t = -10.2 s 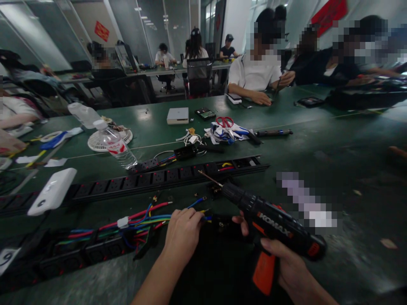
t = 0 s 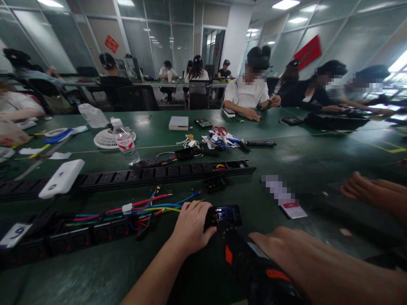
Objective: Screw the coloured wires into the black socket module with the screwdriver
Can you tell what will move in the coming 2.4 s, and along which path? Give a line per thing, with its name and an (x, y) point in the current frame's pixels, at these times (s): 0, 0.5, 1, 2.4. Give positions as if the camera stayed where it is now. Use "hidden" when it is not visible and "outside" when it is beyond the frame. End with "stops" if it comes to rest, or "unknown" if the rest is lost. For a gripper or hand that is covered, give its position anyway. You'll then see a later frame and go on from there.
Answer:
black and orange cordless screwdriver: hidden hidden (259, 222) (256, 265)

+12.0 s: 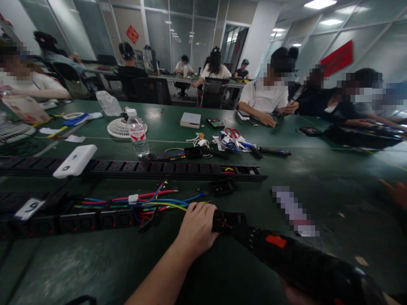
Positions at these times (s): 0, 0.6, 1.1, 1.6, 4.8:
black and orange cordless screwdriver: hidden hidden (259, 293) (265, 291) (276, 252)

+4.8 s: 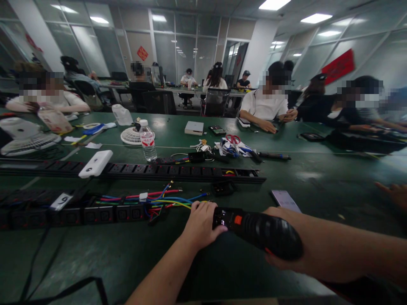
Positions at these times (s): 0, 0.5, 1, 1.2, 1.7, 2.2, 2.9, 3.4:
black and orange cordless screwdriver: (262, 232) (260, 247) (258, 263) (258, 262) (254, 265) (251, 267) stops

